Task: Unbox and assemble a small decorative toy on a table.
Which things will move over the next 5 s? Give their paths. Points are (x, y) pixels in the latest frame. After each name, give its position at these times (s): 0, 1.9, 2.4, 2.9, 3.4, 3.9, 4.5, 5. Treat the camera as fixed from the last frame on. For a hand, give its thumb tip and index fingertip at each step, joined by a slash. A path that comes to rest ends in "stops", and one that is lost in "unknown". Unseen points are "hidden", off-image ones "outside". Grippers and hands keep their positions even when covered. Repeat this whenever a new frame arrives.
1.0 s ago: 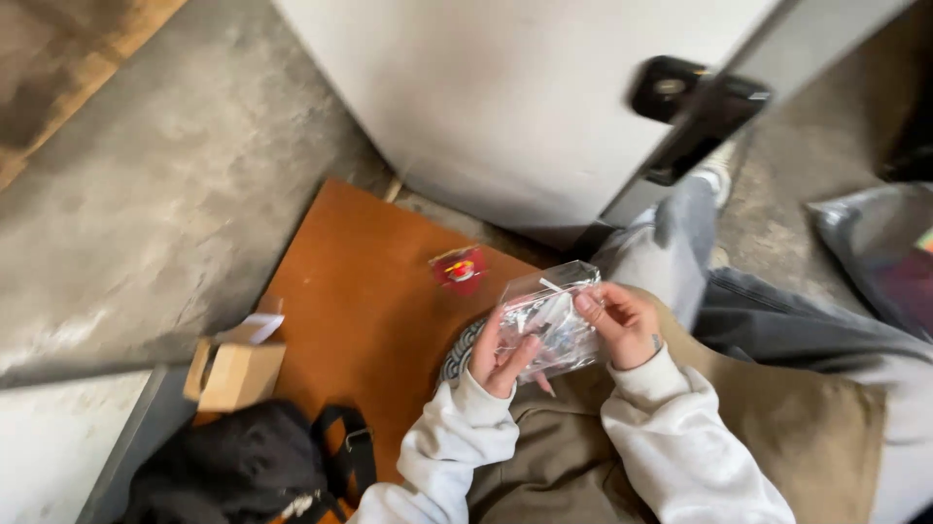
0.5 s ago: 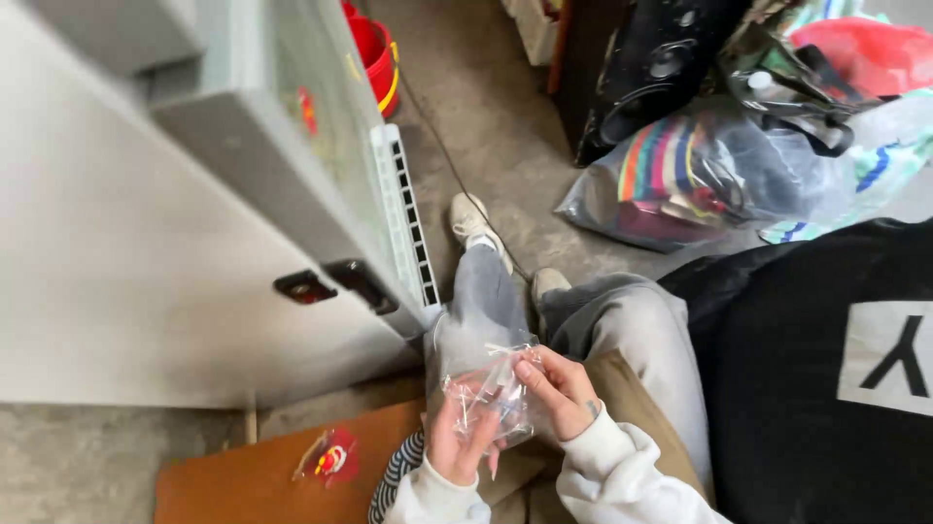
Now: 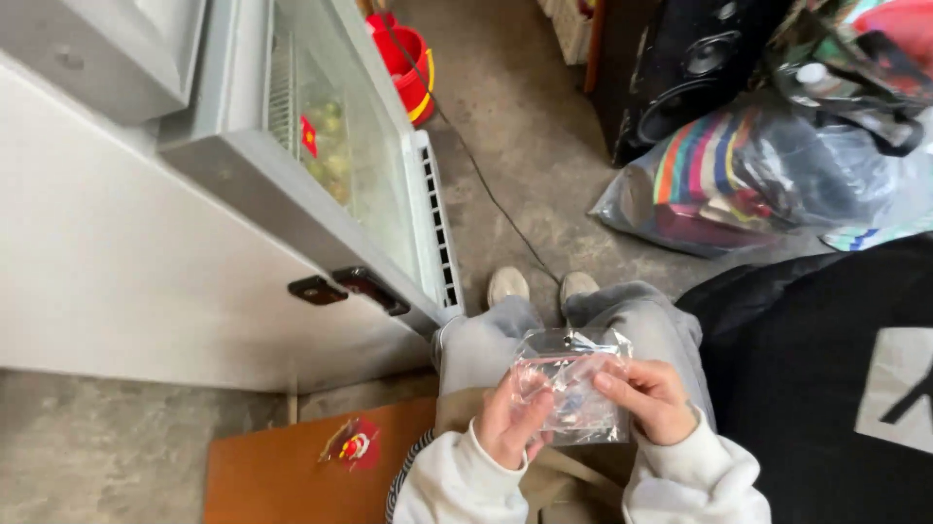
clear plastic bag: (573, 387) hidden (462, 473) outside outside outside outside outside
left hand: (549, 395)/(550, 390) outside outside outside outside outside outside outside

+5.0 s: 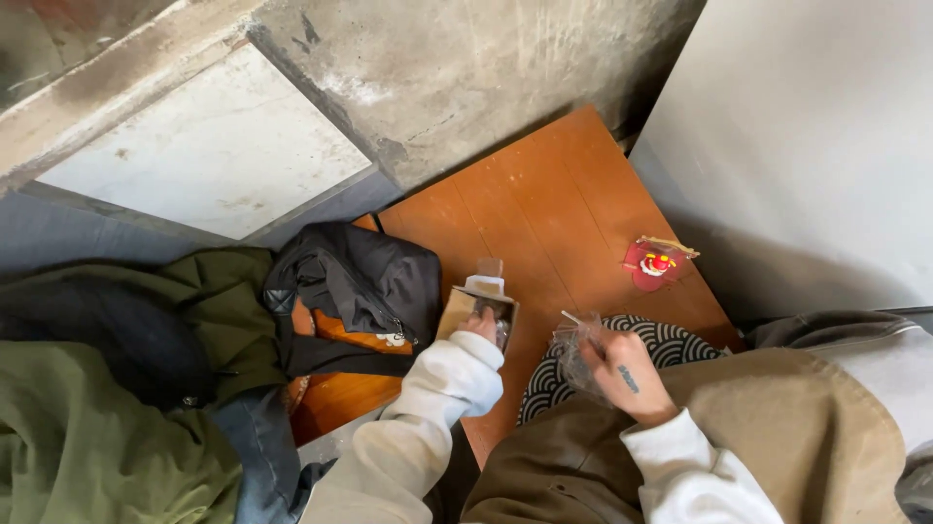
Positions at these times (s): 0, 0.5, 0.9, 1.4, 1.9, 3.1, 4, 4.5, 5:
clear plastic bag: (577, 354) (547, 397) (558, 394) (564, 373) (575, 387) (617, 346) (609, 365) (576, 367) (569, 370)
small brown cardboard box: (478, 314) (510, 325) (517, 317) (509, 319) (522, 318) (522, 318) (548, 365) (557, 370) (566, 370)
white packet in plastic wrap: hidden hidden hidden (524, 336) (473, 323) (654, 345) (615, 367) (608, 362) (601, 358)
left hand: (497, 345)/(490, 319) (522, 359)/(521, 356) (530, 339)/(526, 343) (507, 362)/(514, 345) (470, 356)/(476, 317) (529, 327)/(528, 270) (543, 350)/(536, 335) (544, 340)/(531, 328) (544, 337)/(536, 322)
right hand: (580, 338)/(598, 361) (553, 392)/(552, 389) (551, 365)/(560, 379) (577, 357)/(567, 360) (583, 374)/(575, 368) (636, 348)/(658, 322) (605, 383)/(616, 340) (563, 366)/(592, 347) (555, 371)/(574, 348)

